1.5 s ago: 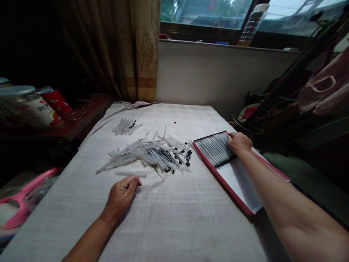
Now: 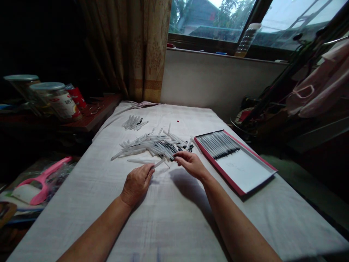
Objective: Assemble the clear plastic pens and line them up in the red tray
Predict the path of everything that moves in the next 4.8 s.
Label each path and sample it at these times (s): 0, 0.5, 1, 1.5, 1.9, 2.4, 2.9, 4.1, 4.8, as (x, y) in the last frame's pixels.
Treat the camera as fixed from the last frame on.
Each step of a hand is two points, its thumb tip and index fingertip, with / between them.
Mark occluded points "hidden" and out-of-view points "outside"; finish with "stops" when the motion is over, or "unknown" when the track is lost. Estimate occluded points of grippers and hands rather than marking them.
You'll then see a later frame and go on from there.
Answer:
clear plastic pen barrel: (163, 161) (152, 161) (155, 164) (155, 164) (155, 164) (161, 169) (154, 165) (158, 168) (161, 170)
thin pen refill: hidden hidden (186, 151) (181, 155) (183, 158) (171, 166) hidden hidden hidden
small black pen end plug: hidden hidden hidden hidden hidden hidden (177, 160) (170, 164) (171, 169)
right hand: (175, 158)/(171, 157) (181, 153)/(180, 154) (192, 152)/(189, 152) (191, 158)/(190, 159) (192, 158)/(191, 159) (177, 166)/(174, 158) (177, 163)/(176, 162) (172, 168)/(167, 165) (172, 168)/(172, 174)

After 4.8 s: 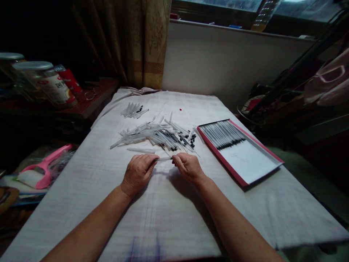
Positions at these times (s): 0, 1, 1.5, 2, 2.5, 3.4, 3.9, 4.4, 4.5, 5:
clear plastic pen barrel: (161, 159) (160, 159) (161, 160) (163, 149) (99, 147) (118, 142) (118, 135) (132, 137) (133, 143) (157, 160)
pile of clear pen parts: (156, 136) (156, 136) (156, 136) (156, 136) (157, 136) (164, 135) (168, 135) stops
clear pen cap: hidden hidden hidden hidden hidden hidden hidden hidden (161, 141) (169, 156)
left hand: (156, 162)/(158, 159) (155, 162)/(158, 158) (155, 162)/(158, 159) (154, 155)/(153, 152) (97, 136)/(105, 142) (119, 143)/(121, 143) (120, 135)/(122, 136) (133, 138)/(136, 139) (137, 144)/(138, 143) (155, 163)/(156, 160)
right hand: (173, 157)/(173, 164) (172, 160)/(171, 158) (172, 158)/(173, 167) (174, 149)/(173, 161) (120, 141)/(123, 136) (176, 141)/(173, 131) (157, 150)/(159, 148) (159, 146)/(157, 147) (163, 144)/(160, 143) (167, 158)/(166, 157)

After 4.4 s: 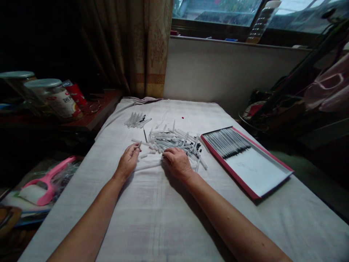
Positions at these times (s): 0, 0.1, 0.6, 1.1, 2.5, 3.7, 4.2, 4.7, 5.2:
clear plastic pen barrel: (137, 148) (139, 155) (163, 172) (166, 174) (234, 139) hidden hidden hidden hidden
clear pen cap: hidden (166, 152) (175, 169) (171, 172) hidden hidden hidden hidden hidden
clear plastic pen barrel: (202, 162) (202, 162) (202, 162) (202, 162) (202, 162) (203, 158) (171, 172) (163, 168) (162, 168)
thin pen refill: hidden hidden hidden hidden hidden hidden hidden (197, 146) (187, 150)
left hand: (138, 149)/(140, 150) (142, 157)/(143, 155) (162, 177)/(162, 172) (163, 180)/(164, 176) (159, 170)/(159, 166) (157, 171)/(159, 167) (164, 179)/(166, 173) (159, 175)/(164, 166) (158, 175)/(162, 167)
right hand: (164, 157)/(162, 157) (168, 155)/(165, 154) (174, 170)/(172, 169) (172, 176)/(168, 178) (227, 140)/(228, 139) (208, 163)/(207, 162) (181, 172)/(176, 166) (195, 158)/(193, 160) (185, 164)/(182, 152)

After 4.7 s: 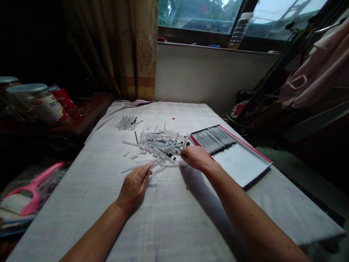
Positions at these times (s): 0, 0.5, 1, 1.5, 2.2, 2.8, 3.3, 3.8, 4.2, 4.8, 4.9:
clear plastic pen barrel: (152, 167) (152, 166) (149, 164) (149, 169) (149, 165) (156, 169) (156, 169) (156, 170) (159, 172) stops
thin pen refill: (185, 145) (174, 148) (175, 161) (161, 165) hidden hidden hidden hidden hidden hidden hidden
small black pen end plug: hidden hidden hidden hidden (175, 158) (174, 165) (168, 169) (167, 168) (168, 169) (170, 170) (169, 172)
left hand: (149, 174)/(153, 165) (147, 174)/(152, 166) (145, 170)/(149, 165) (147, 173)/(152, 167) (147, 173)/(153, 164) (149, 176)/(156, 167) (151, 178)/(157, 168) (150, 178)/(158, 168) (150, 180)/(158, 171) stops
right hand: (184, 156)/(183, 158) (172, 161)/(170, 151) (192, 152)/(184, 155) (175, 162)/(167, 162) (177, 160)/(173, 158) (172, 164)/(174, 166) (167, 170)/(166, 167) (168, 171)/(164, 170) (168, 170)/(170, 178) (168, 173)/(167, 172) (169, 172)/(168, 175)

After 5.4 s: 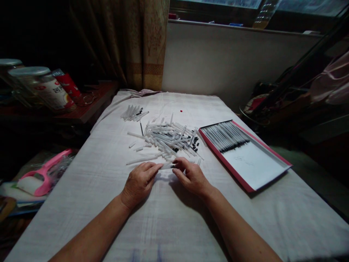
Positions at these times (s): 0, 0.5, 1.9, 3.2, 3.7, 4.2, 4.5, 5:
clear plastic pen barrel: (165, 167) (164, 168) (136, 163) (159, 167) (160, 168) (162, 158) (230, 128) (226, 134)
clear pen cap: hidden hidden hidden (170, 159) (166, 163) (176, 145) (226, 116) (220, 126)
left hand: (155, 173)/(163, 165) (153, 172)/(164, 166) (137, 151)/(140, 150) (157, 173)/(163, 166) (158, 174)/(164, 170) (159, 168)/(160, 167) stops
right hand: (174, 170)/(172, 166) (172, 166)/(174, 176) (177, 137)/(171, 135) (168, 160)/(168, 156) (164, 162)/(164, 163) (169, 151)/(170, 152) (224, 121)/(225, 117) (222, 127)/(224, 127)

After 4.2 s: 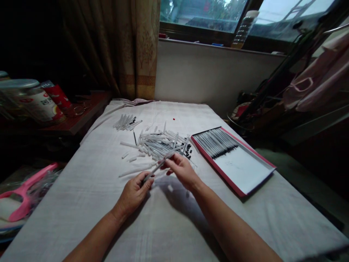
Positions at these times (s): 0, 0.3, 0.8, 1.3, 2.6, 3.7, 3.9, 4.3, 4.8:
clear plastic pen barrel: (156, 168) (219, 136) (216, 140) hidden hidden hidden hidden hidden hidden
clear pen cap: (170, 155) (215, 124) (211, 133) hidden hidden hidden hidden hidden hidden
clear plastic pen barrel: hidden hidden hidden (185, 147) (152, 173) (154, 173) (153, 171) (144, 165) (150, 170)
thin pen refill: hidden hidden hidden hidden (186, 143) (164, 166) (159, 167) hidden hidden
left hand: (154, 179)/(155, 177) (153, 180)/(154, 177) (154, 180)/(154, 179) (153, 178)/(154, 177) (149, 179)/(151, 172) (148, 179)/(151, 173) (147, 177)/(150, 173) (144, 173)/(145, 169) (147, 176)/(150, 171)
right hand: (163, 161)/(164, 162) (213, 129)/(214, 125) (213, 134)/(214, 133) (191, 142)/(188, 142) (186, 149)/(189, 147) (171, 160)/(171, 160) (163, 166)/(160, 165) (185, 153)/(180, 151) (189, 152)/(186, 150)

